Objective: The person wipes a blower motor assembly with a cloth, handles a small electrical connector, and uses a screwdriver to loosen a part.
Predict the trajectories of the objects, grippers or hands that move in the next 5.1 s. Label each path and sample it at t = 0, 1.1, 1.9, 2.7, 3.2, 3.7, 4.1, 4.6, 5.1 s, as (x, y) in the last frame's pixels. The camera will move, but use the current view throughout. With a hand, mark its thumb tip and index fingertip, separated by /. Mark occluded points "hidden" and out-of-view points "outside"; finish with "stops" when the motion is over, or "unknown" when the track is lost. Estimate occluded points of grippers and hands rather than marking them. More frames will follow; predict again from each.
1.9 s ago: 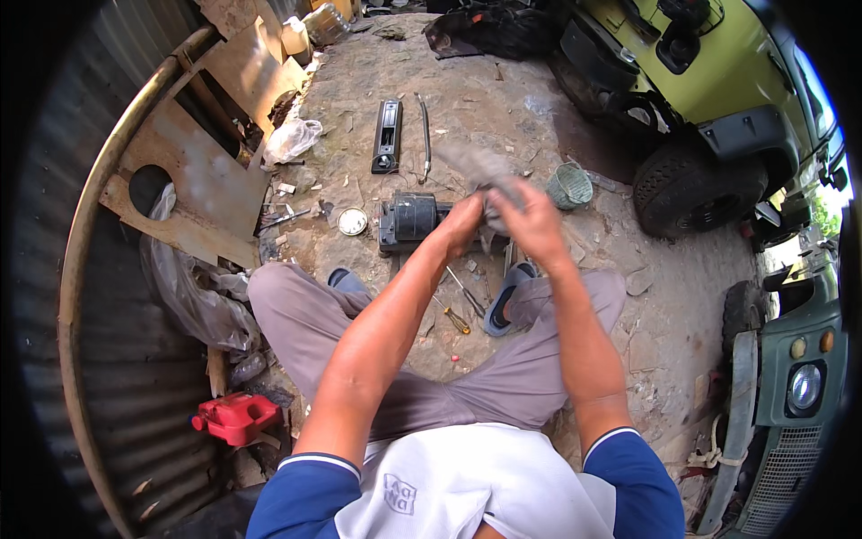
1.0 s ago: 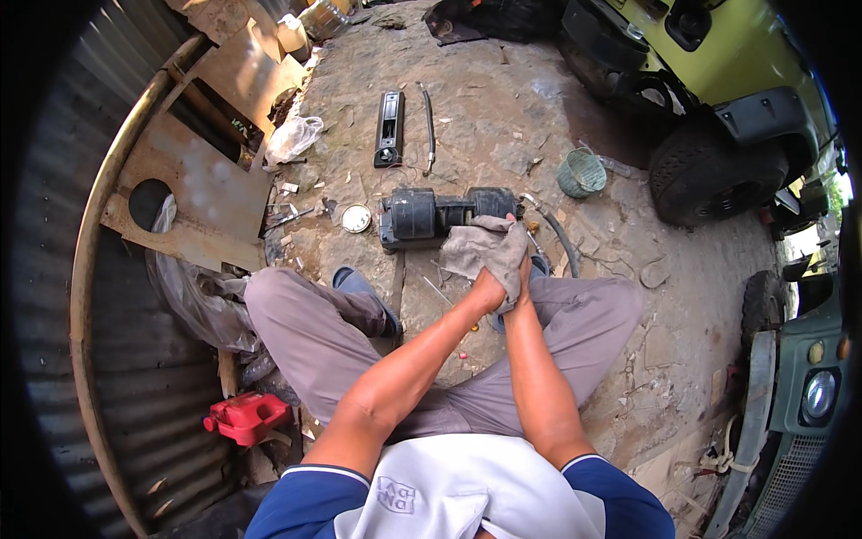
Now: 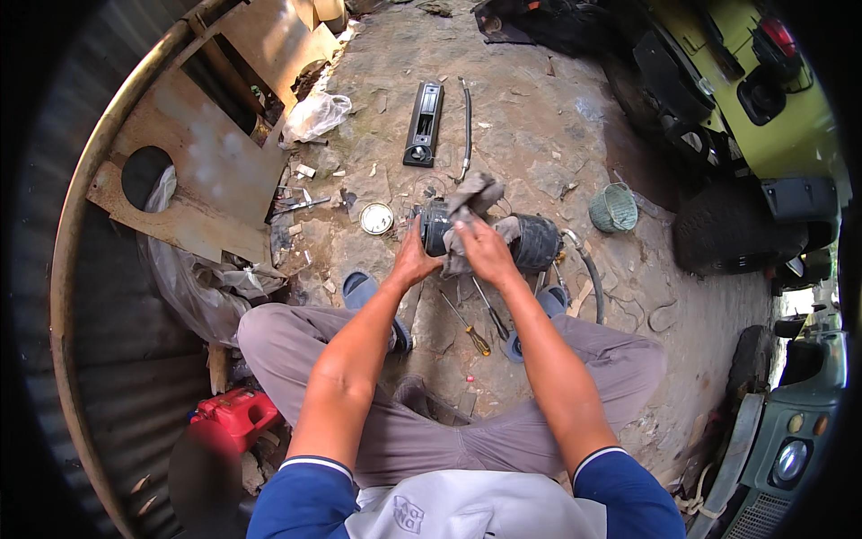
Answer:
grey cloth rag: (471, 209) (449, 225) (464, 226) (460, 220) (462, 225) (479, 252) (477, 218) (479, 203) (488, 209)
black blower motor assembly with hose: (485, 237) (459, 212) (476, 214) (482, 216) (488, 216) (497, 226) (500, 216) (510, 186) (509, 179)
left hand: (445, 256)/(418, 217) (444, 259)/(430, 214) (447, 248)/(441, 223) (434, 253)/(434, 227) (439, 254)/(432, 229) (444, 264)/(423, 215) (438, 217)/(426, 197) (450, 182)/(453, 176) (452, 161)/(456, 162)
right hand: (463, 230)/(460, 221) (436, 213)/(444, 203) (432, 210)/(446, 195) (430, 240)/(437, 214) (428, 221)/(438, 206) (503, 262)/(499, 262) (491, 212)/(480, 216) (451, 223)/(461, 210) (502, 187)/(503, 187)

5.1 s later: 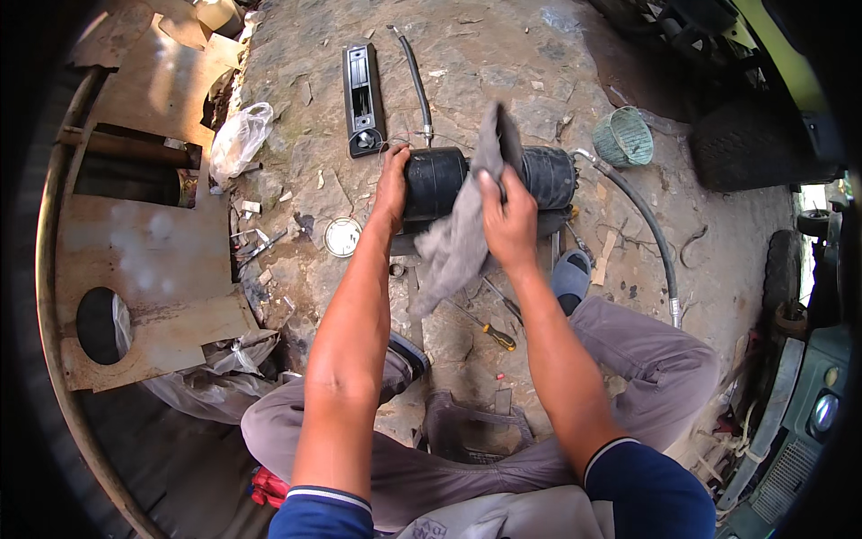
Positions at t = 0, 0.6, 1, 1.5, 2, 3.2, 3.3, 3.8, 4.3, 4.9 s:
grey cloth rag: (467, 216) (440, 237) (451, 154) (476, 232) (525, 195) (528, 238) (531, 226) (543, 207) (534, 242) (542, 151)
black blower motor assembly with hose: (485, 189) (489, 186) (492, 188) (489, 196) (491, 223) (481, 233) (484, 231) (479, 230) (495, 210) (489, 189)
left hand: (404, 149)/(411, 143) (403, 142)/(410, 140) (402, 146)/(408, 140) (402, 160)/(407, 154) (443, 197)/(424, 176) (507, 226)/(485, 224) (512, 230)/(489, 225) (507, 224)/(483, 223) (507, 195)/(479, 194) (498, 166)/(469, 165)
right hand: (479, 180)/(480, 176) (453, 251)/(442, 231) (445, 167)/(449, 158) (507, 239)/(504, 221) (532, 201)/(540, 181) (523, 181)/(537, 181) (527, 170)/(540, 179) (529, 228)/(557, 210) (518, 253)/(533, 236) (517, 179)/(527, 168)

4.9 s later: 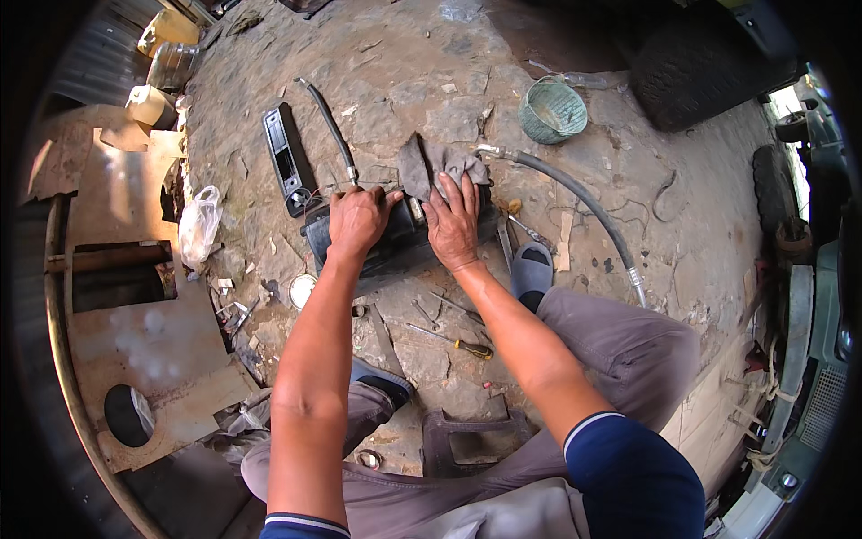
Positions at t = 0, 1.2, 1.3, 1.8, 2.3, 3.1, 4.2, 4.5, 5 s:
grey cloth rag: (439, 166) (464, 231) (472, 197) (441, 183) (437, 187) (445, 200) (459, 212) (473, 261) (448, 239)
left hand: (399, 197)/(377, 204) (396, 185)/(375, 194) (393, 188)/(373, 196) (400, 189)/(381, 195) (411, 192)/(394, 196) stops
right hand: (422, 203)/(430, 187) (448, 240)/(448, 228) (454, 212)/(454, 205) (434, 244)/(432, 225) (437, 211)/(432, 180) (448, 227)/(438, 192) (470, 248)/(459, 221) (486, 264)/(481, 248) (456, 252)/(443, 219)

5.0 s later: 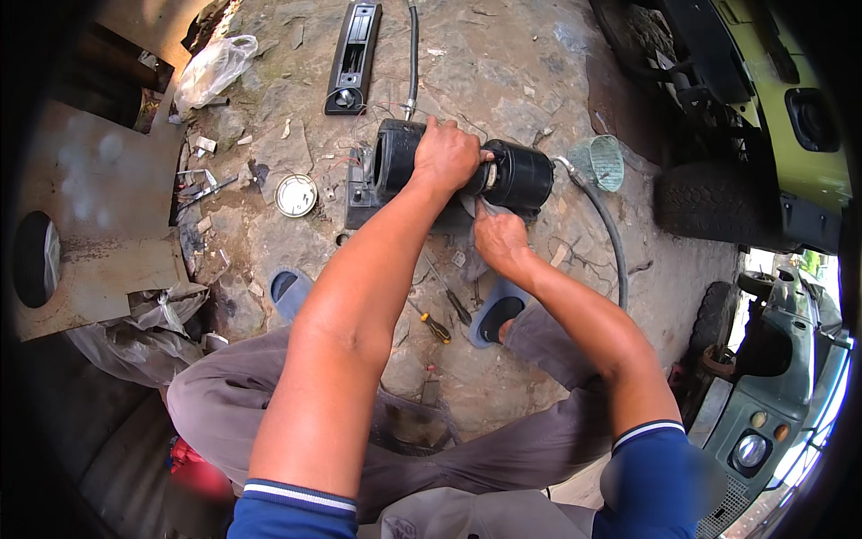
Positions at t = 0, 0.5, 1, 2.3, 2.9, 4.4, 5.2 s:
grey cloth rag: (482, 216) (520, 249) (495, 217) (465, 182) (472, 187) (509, 189) (513, 200)
black blower motor assembly with hose: (451, 177) (457, 178) (458, 178) (441, 227) stops
left hand: (492, 156)/(466, 149) (494, 159)/(467, 151) (492, 163)/(466, 155) (480, 251)/(461, 231) (479, 248)/(458, 233) (466, 245)/(451, 221) (469, 245)/(451, 225)
right hand: (484, 232)/(486, 197) (531, 243)/(527, 219) (495, 238)/(490, 211) (488, 204)/(485, 202) (496, 206)/(493, 203) (505, 220)/(512, 219) (516, 250)/(520, 239)

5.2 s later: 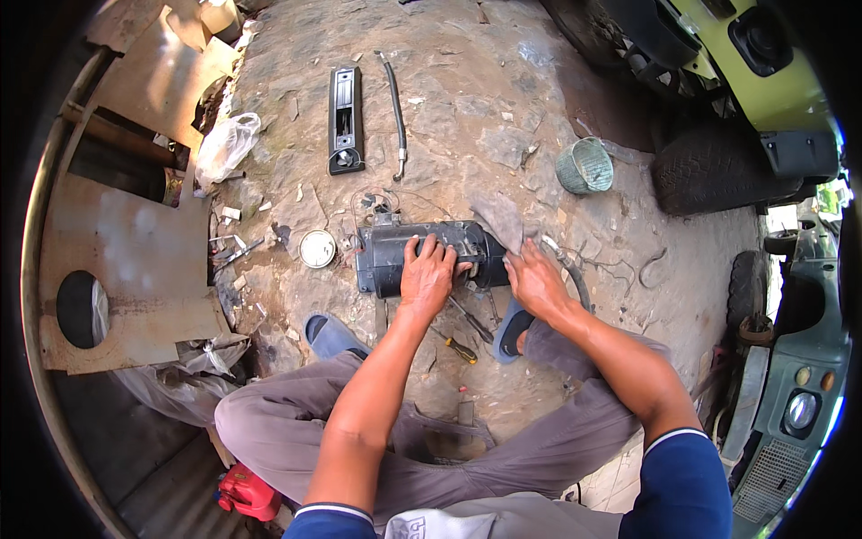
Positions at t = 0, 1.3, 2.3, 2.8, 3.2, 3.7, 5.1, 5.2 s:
grey cloth rag: (498, 220) (395, 237) (400, 220) (370, 247) (365, 256) (402, 243) (397, 246) (399, 250)
black blower motor assembly with hose: (442, 256) (428, 252) (437, 249) (415, 256) (409, 264) (431, 251) (451, 245) (451, 248)
left hand: (467, 267)/(449, 253) (441, 275)/(371, 256) (445, 272)/(380, 250) (446, 270)/(372, 253) (455, 270)/(375, 253) (423, 270)/(369, 254) (433, 283)/(369, 255) (435, 283)/(371, 249)
right hand: (509, 263)/(513, 253) (427, 253)/(418, 244) (423, 231)/(423, 230) (401, 244)/(391, 235) (375, 242)/(383, 237) (419, 261)/(415, 244) stops

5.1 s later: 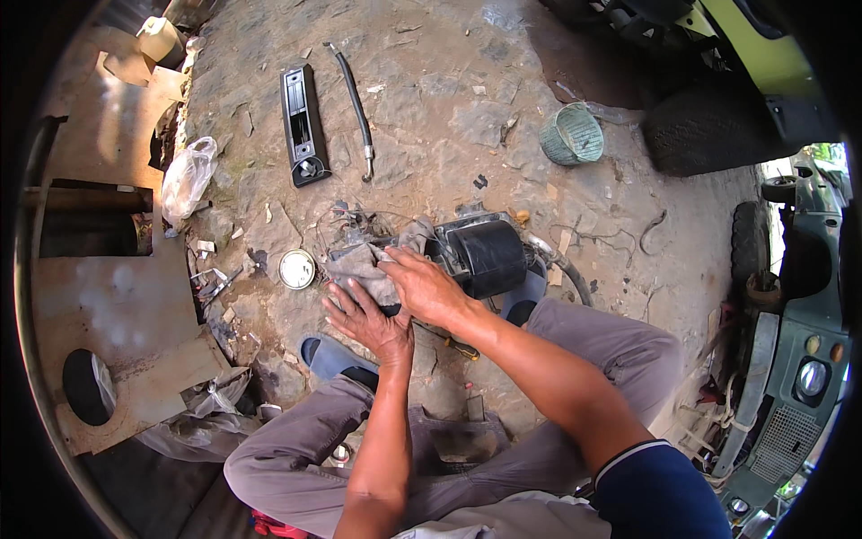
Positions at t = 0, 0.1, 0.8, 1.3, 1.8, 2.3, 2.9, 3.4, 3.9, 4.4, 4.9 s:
grey cloth rag: (374, 264) (377, 269) (442, 347) (494, 229) (513, 313) (482, 324) (412, 276) (438, 351) (446, 361) (455, 351) (612, 262)
black blower motor assembly with hose: (430, 263) (429, 265) (445, 269) (435, 268) (422, 270) (426, 270) (440, 267) (437, 274) stops
left hand: (418, 297)/(345, 281) (421, 298)/(346, 274) (395, 304)/(355, 249) (422, 295)/(413, 258) (428, 295)/(412, 268) (416, 305)/(412, 246) (398, 303)/(398, 234) (394, 313)/(390, 245) (348, 370)/(310, 316) (302, 429)/(255, 384) (309, 391)/(264, 337)
right hand: (399, 280)/(385, 261) (402, 284)/(388, 264) (454, 340)/(450, 329) (489, 250)/(495, 229) (522, 257)/(516, 239) (499, 260)/(500, 234) (419, 318)/(417, 287) (431, 346)/(428, 334) (435, 356)/(419, 339) (455, 338)/(438, 317) (639, 245)/(642, 199)

